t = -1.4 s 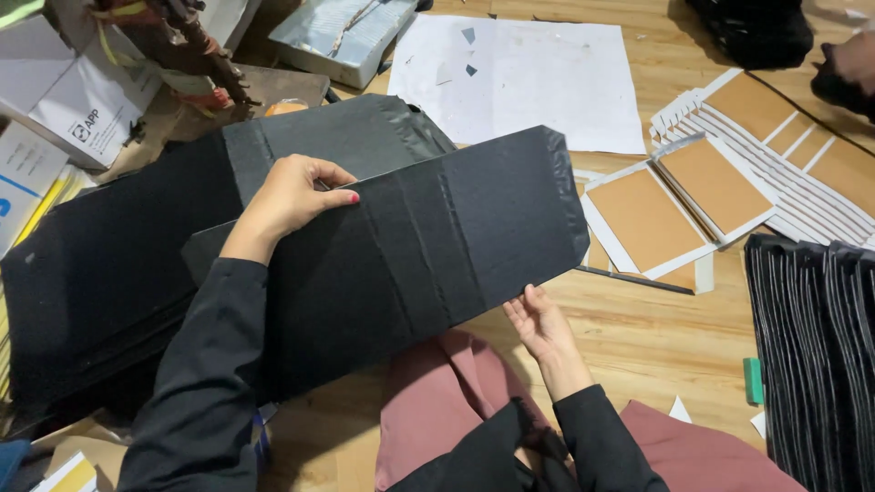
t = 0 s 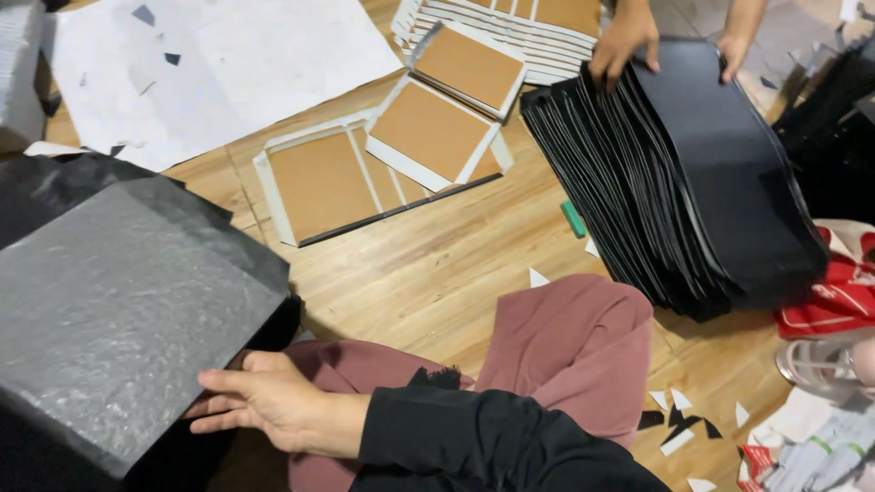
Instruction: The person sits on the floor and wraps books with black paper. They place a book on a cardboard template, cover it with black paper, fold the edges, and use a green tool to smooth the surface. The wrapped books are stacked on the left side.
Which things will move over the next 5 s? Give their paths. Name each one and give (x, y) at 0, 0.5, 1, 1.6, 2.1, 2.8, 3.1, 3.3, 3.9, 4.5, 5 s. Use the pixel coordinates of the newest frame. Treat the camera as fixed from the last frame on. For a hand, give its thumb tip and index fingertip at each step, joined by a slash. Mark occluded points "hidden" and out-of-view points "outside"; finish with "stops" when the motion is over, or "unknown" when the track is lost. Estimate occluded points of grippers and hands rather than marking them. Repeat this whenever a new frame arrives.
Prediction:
black paper-wrapped book cover: (123, 321) (189, 314) (360, 200) (462, 247) (449, 267) (434, 220) (420, 232) stops
small green smoothing tool: (574, 219) (574, 219) (574, 219) (574, 219) (574, 219) (574, 219) (574, 219) (574, 219) (565, 217) (507, 237) (491, 250)
right hand: (199, 375)/(204, 375) (311, 305)/(313, 299) (489, 220)/(492, 213) (526, 209)/(590, 173) (533, 210)/(525, 209) (497, 147)/(482, 142) (466, 159)/(458, 161) (460, 160)/(457, 164) (565, 229)/(568, 211) (510, 241)/(513, 234) (493, 261)/(497, 248)

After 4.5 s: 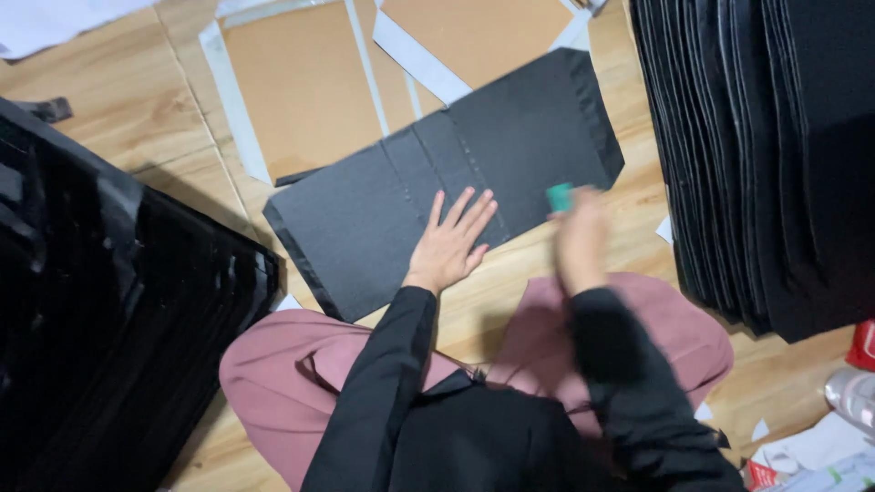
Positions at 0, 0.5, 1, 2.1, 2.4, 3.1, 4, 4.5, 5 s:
small green smoothing tool: (559, 200) (534, 212) (374, 280) (659, 178) (622, 179) stops
left hand: (488, 247)/(498, 204) (476, 235)/(493, 204) (463, 216)/(489, 210) (440, 253)/(452, 202) (469, 280)/(451, 223) (457, 284)/(442, 239) (347, 273)/(353, 278) (361, 252)/(359, 256) (361, 265)/(355, 266)
right hand: (562, 207)/(570, 198) (534, 229)/(543, 211) (451, 266)/(452, 256) (668, 190)/(691, 179) (588, 193)/(613, 187) (570, 186)/(577, 190) (586, 226)/(582, 222) (573, 211)/(570, 209) (573, 197)/(578, 199)

